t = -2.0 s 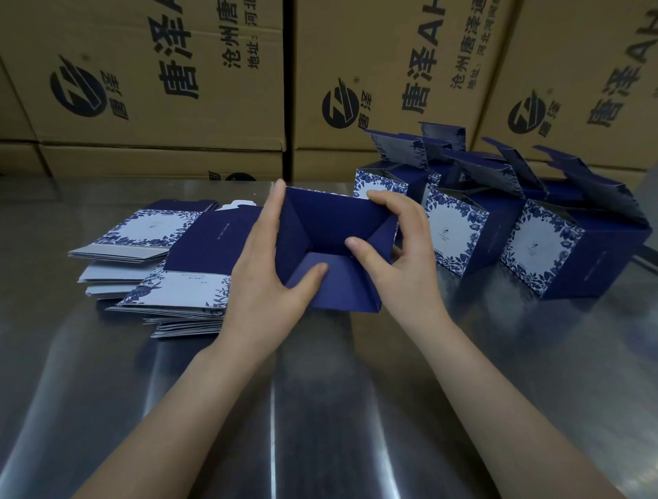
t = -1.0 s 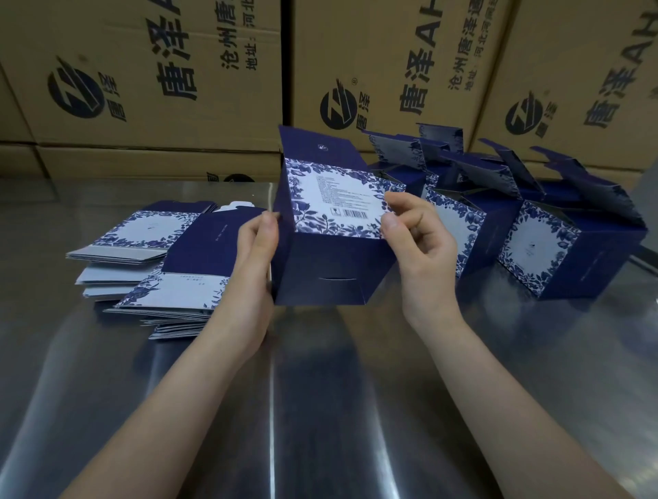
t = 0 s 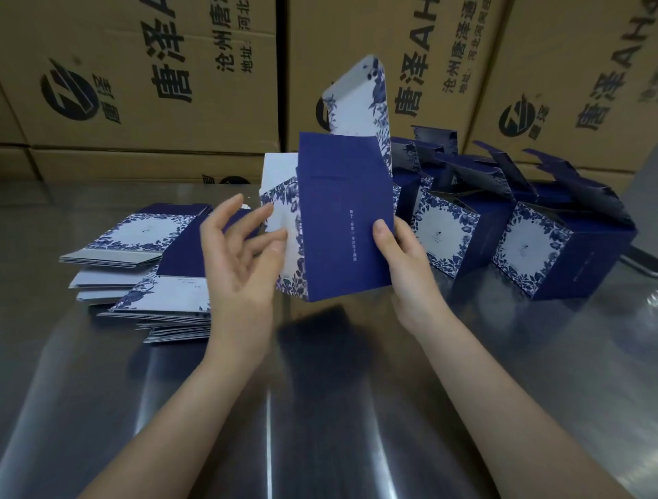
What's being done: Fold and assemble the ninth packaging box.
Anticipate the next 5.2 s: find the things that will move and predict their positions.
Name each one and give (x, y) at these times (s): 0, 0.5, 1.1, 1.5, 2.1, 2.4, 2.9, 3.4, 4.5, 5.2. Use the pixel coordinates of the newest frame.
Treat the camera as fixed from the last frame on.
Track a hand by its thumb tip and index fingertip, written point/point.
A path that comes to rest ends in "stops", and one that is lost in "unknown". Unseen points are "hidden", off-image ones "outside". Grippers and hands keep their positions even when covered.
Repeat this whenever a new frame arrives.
navy floral packaging box: (329, 221) (303, 256) (327, 261) (318, 262) (343, 249) (345, 250) (336, 248) (345, 250) (336, 244) (323, 264)
left hand: (278, 246)/(247, 203) (231, 203)/(273, 201) (291, 266)/(270, 211) (276, 268)/(276, 225) (296, 290)/(285, 222) (303, 298)/(291, 228) (296, 299)/(276, 229) (300, 303)/(285, 232) (288, 263)/(249, 205) (277, 237)/(270, 189)
right hand: (373, 221)/(364, 209) (361, 237)/(347, 223) (379, 228)/(366, 206) (345, 263)/(306, 241) (296, 276)/(299, 291) (288, 295)/(290, 295) (296, 277)/(297, 292) (297, 282)/(302, 285) (290, 246)/(264, 236) (364, 223)/(365, 191)

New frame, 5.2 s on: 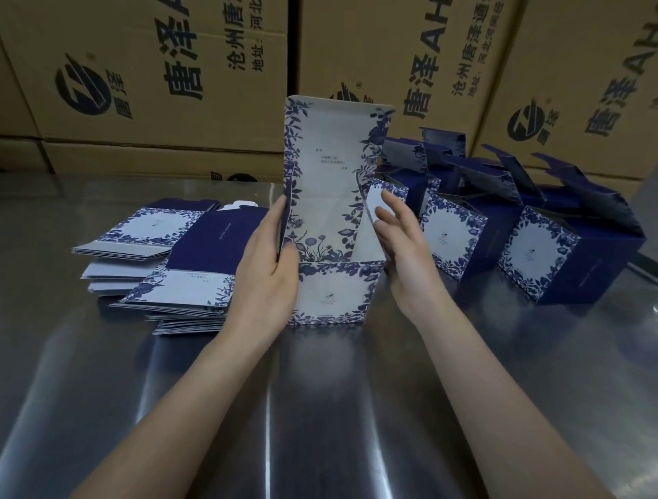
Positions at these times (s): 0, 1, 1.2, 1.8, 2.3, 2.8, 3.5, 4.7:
navy floral packaging box: (331, 262) (336, 272) (335, 272) (335, 271) (336, 272) (337, 278) (337, 289) (334, 288)
left hand: (287, 235)/(281, 187) (292, 245)/(307, 221) (292, 246)/(308, 226) (293, 248)/(300, 211) (293, 248)/(306, 223) (293, 225)/(303, 227) (292, 236)/(290, 218) (311, 261)/(298, 208)
right hand: (372, 223)/(374, 192) (368, 245)/(364, 208) (369, 246)/(364, 209) (369, 244)/(355, 214) (368, 247)/(353, 230) (372, 228)/(368, 223) (365, 238)/(366, 240) (359, 258)/(349, 225)

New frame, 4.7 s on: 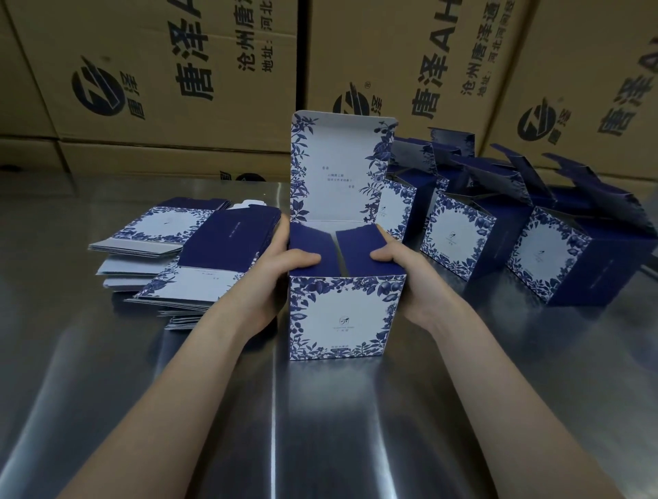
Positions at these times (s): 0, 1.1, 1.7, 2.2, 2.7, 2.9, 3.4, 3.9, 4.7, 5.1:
navy floral packaging box: (342, 286) (340, 283) (341, 284) (341, 284) (340, 272) stops
left hand: (320, 259)/(308, 207) (310, 249)/(307, 229) (294, 245)/(309, 235) (302, 249)/(313, 238) (318, 234)/(325, 226) (321, 251)/(325, 228) (324, 239)/(318, 217) (326, 236)/(321, 215) (329, 243)/(323, 223) (322, 235)/(322, 220)
right hand: (367, 256)/(357, 224) (370, 238)/(366, 222) (370, 240)/(368, 225) (377, 238)/(365, 237) (360, 263)/(355, 232) (363, 254)/(359, 229) (370, 238)/(362, 222) (371, 235)/(362, 222) (367, 243)/(359, 229) (369, 237)/(357, 224)

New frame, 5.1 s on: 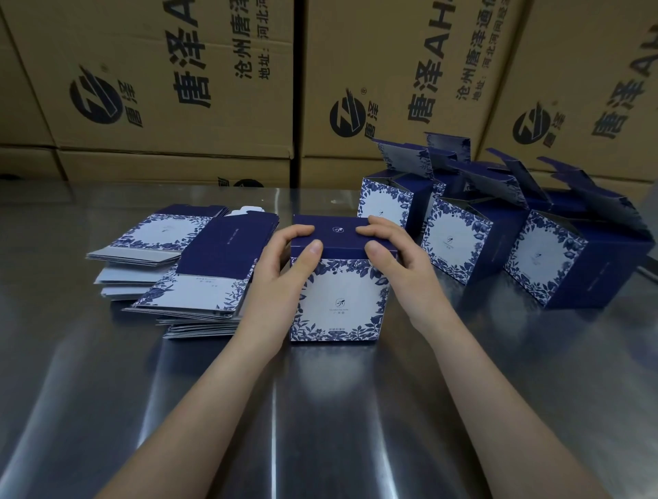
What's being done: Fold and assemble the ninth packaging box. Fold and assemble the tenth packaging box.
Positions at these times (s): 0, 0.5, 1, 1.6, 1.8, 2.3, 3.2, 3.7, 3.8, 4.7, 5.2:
navy floral packaging box: (339, 278) (340, 278) (341, 280) (340, 279) (339, 279) (339, 277) (408, 255) (435, 250) (441, 248) (446, 232) (449, 232)
left hand: (319, 242)/(319, 227) (311, 235)/(320, 235) (329, 242)/(322, 243) (335, 265)/(330, 245) (332, 263)/(329, 245) (322, 265)/(326, 244) (317, 287)/(326, 277) (321, 294)/(334, 291) (322, 295)/(335, 292) (263, 264)/(266, 253) (252, 291)/(240, 279)
right hand: (366, 243)/(355, 231) (373, 234)/(359, 232) (370, 240)/(357, 241) (358, 265)/(353, 243) (358, 265)/(352, 244) (358, 264)/(350, 243) (407, 238)/(420, 222) (437, 229)/(452, 219) (441, 226)/(456, 218) (405, 236)/(404, 211) (340, 292)/(322, 288)

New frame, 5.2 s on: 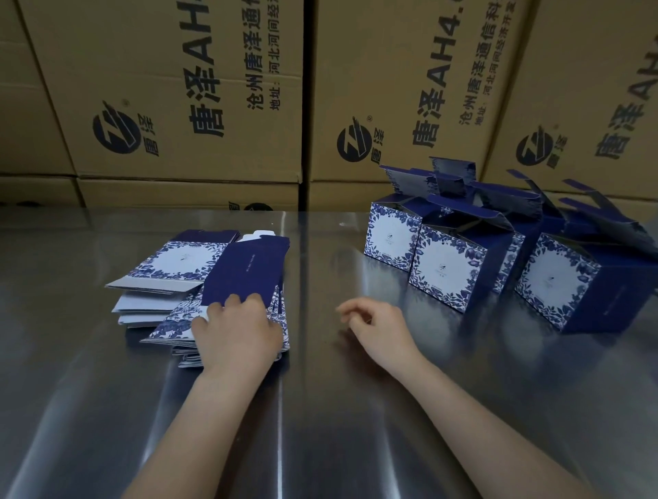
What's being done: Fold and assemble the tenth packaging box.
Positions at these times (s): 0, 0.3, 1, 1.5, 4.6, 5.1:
navy floral packaging box: (219, 275) (231, 278) (304, 281) (332, 253) hidden (312, 302)
left hand: (266, 318)/(254, 306) (279, 315)/(273, 312) (360, 329)/(351, 340) (278, 270)/(250, 240) unknown
right hand: (353, 317)/(335, 314) (352, 314)/(336, 313) (347, 291)/(335, 288) (381, 282)/(373, 268) unknown

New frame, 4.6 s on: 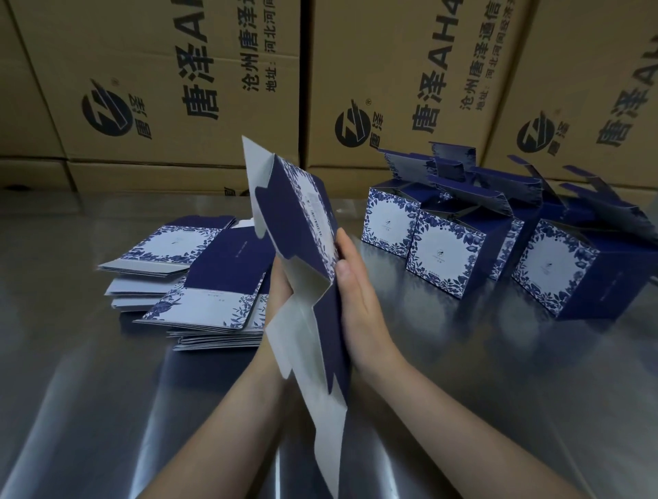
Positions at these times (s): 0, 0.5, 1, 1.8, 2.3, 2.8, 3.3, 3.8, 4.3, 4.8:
navy floral packaging box: hidden (308, 285) (327, 278) (330, 230) (345, 213) (346, 217) (356, 225) (355, 230) (352, 231) (336, 231)

